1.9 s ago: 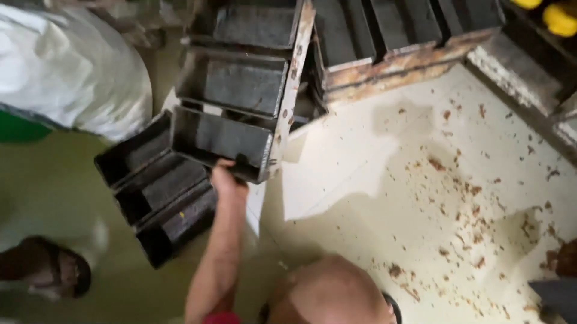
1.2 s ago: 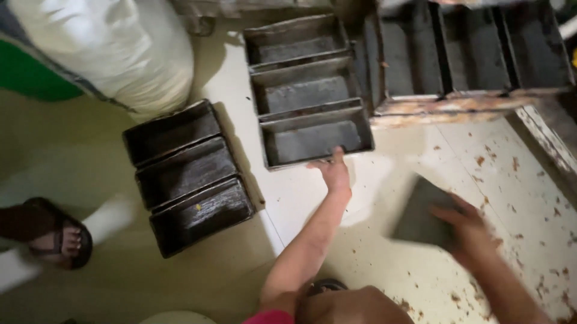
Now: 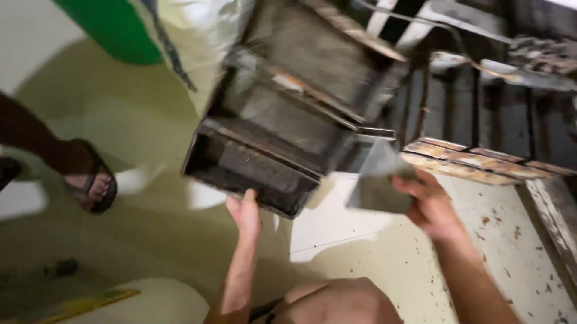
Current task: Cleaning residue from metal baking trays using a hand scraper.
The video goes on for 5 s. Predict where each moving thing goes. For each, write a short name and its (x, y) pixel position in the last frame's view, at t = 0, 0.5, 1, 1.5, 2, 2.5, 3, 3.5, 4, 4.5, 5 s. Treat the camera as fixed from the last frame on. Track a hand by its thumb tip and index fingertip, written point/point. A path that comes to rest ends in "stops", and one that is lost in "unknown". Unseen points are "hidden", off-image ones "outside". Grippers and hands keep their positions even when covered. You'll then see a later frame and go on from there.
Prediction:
blackened three-loaf baking tray: (288, 112) (551, 229) (532, 254) (569, 289) outside outside outside outside outside (527, 314) (530, 318)
flat grey hand scraper: (380, 180) (520, 298) outside (501, 298) (498, 322) outside outside (490, 314) (490, 309) (489, 285) (477, 311)
left hand: (251, 190)/(237, 193) (420, 197)/(421, 184) (452, 218)/(444, 198) (514, 266)/(499, 260) (516, 300)/(507, 287) (512, 306)/(508, 294) (511, 308)/(506, 297) (505, 299)/(493, 290) (509, 298)/(504, 284) (485, 278)/(476, 268) (498, 276)/(480, 273)
right hand: (398, 178)/(398, 173) (532, 303)/(532, 294) outside/(576, 321) (494, 301)/(494, 298) (491, 322)/(484, 323) outside outside (478, 312)/(478, 320) (488, 306)/(485, 310) (484, 293)/(476, 294) (470, 306)/(469, 301)

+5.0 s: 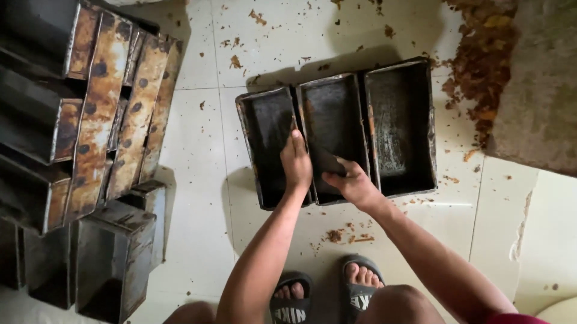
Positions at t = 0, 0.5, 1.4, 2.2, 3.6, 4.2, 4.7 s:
flat grey hand scraper: (328, 165) (321, 142) (296, 142) (310, 183) (309, 145) (312, 165) (313, 130)
left hand: (295, 133)/(299, 129) (295, 130)/(298, 123) (295, 137)/(294, 129) (295, 166)/(297, 165) (308, 175)/(304, 176) (291, 145)/(286, 133) (299, 145)/(291, 130)
right hand: (318, 177)/(318, 167) (310, 144)/(318, 149) (313, 156)/(293, 128) (328, 197)/(305, 174) (316, 167)/(304, 139) (319, 177)/(310, 153) (315, 148)/(310, 128)

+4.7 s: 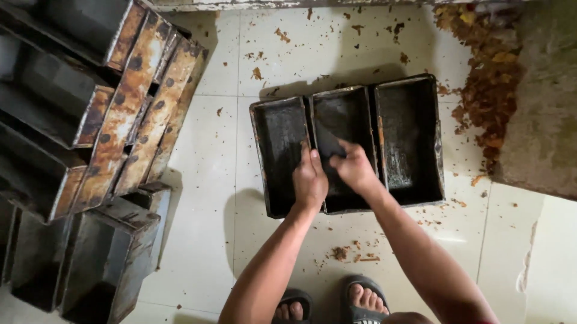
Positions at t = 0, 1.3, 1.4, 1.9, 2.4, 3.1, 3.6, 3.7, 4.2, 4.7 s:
flat grey hand scraper: (328, 142) (346, 141) (334, 136) (330, 130) (326, 126) (325, 106) (332, 161) (328, 156) (332, 134) (322, 167)
left hand: (316, 153)/(308, 139) (316, 150)/(307, 137) (316, 150)/(308, 138) (315, 149)/(307, 138) (321, 149)/(307, 140) (324, 151)/(305, 138) (320, 150)/(306, 137) (315, 151)/(307, 137) (308, 148)/(307, 138) (298, 149)/(300, 146)
right hand: (328, 160)/(325, 140) (342, 149)/(347, 144) (336, 141)/(345, 135) (324, 137)/(332, 131) (320, 136)/(334, 126) (319, 112)/(321, 110) (328, 160)/(328, 148) (326, 156)/(326, 146) (321, 147)/(321, 141) (320, 154)/(319, 146)

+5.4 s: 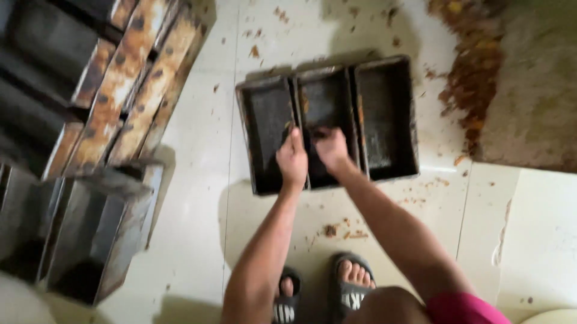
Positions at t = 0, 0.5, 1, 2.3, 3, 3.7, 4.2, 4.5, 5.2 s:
blackened three-loaf baking tray: (327, 126) (328, 129) (337, 136) (345, 145) (343, 143) (340, 141) (339, 138) stops
flat grey hand scraper: (316, 138) (318, 137) (340, 148) (337, 123) (313, 113) (327, 118) (317, 114) (307, 107) (306, 114)
left hand: (295, 133)/(299, 135) (295, 135)/(295, 131) (309, 139)/(299, 130) (314, 133)/(296, 126) (312, 134)/(296, 125) (306, 131)/(290, 124) (304, 130)/(288, 121) (302, 127)/(287, 119) (305, 128)/(282, 116)
right hand: (312, 141)/(311, 134) (313, 146)/(313, 137) (341, 154)/(340, 137) (344, 119)/(340, 120) (319, 120)/(316, 127) (330, 106)/(326, 110) (316, 115)/(317, 119) (308, 116)/(307, 123) (315, 117)/(315, 112)

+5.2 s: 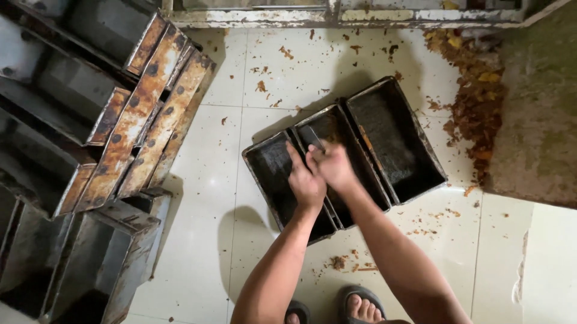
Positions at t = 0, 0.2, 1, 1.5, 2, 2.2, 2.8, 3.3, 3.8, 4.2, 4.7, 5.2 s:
blackened three-loaf baking tray: (343, 163) (344, 161) (347, 159) (360, 152) (361, 155) (361, 153) (360, 163) (367, 171) (366, 168) (363, 163) (359, 162) (358, 159)
flat grey hand scraper: (311, 140) (336, 145) (428, 151) (340, 175) (338, 153) (336, 153) (341, 157) (352, 154) (357, 149) (348, 130) (343, 124) (361, 169)
left hand: (310, 154)/(288, 142) (310, 152)/(287, 141) (383, 197)/(361, 189) (329, 135)/(323, 131) (327, 137)/(323, 130) (326, 137)/(322, 132) (327, 152)/(319, 140) (337, 143)/(335, 148) (335, 143)/(329, 144) (333, 144)/(325, 142) (327, 143)/(323, 144) (325, 139)/(321, 143)
right hand: (320, 142)/(320, 137) (328, 151)/(325, 153) (426, 163)/(437, 145) (339, 181)/(335, 174) (335, 154)/(332, 151) (334, 150)/(334, 148) (343, 157)/(345, 151) (347, 150)/(347, 144) (348, 145)/(353, 138) (341, 129)/(343, 120) (339, 127)/(338, 122) (347, 177)/(354, 159)

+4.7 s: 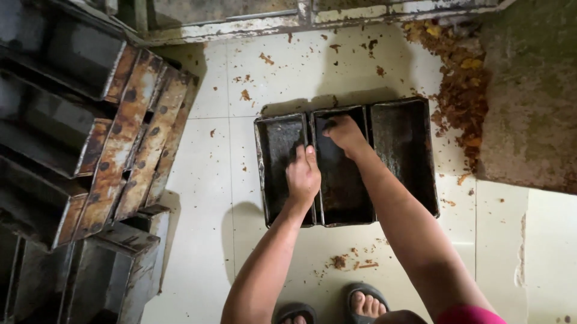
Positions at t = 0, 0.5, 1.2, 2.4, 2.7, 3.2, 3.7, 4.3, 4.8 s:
blackened three-loaf baking tray: (344, 165) (344, 162) (342, 161) (336, 158) stops
flat grey hand scraper: (328, 127) (348, 171) (351, 168) (336, 161) (340, 155) (337, 142) (339, 137) (337, 131) (320, 138)
left hand: (311, 149)/(308, 150) (309, 145)/(307, 149) (309, 145)/(305, 144) (304, 152)/(295, 142) (301, 152)/(289, 143) stops
right hand: (324, 131)/(323, 125) (335, 181)/(340, 161) (348, 179)/(348, 177) (332, 170)/(337, 162) (336, 159)/(336, 158) (338, 154)/(345, 134) (326, 147)/(327, 144) (323, 127)/(324, 133) (310, 141)/(309, 140)

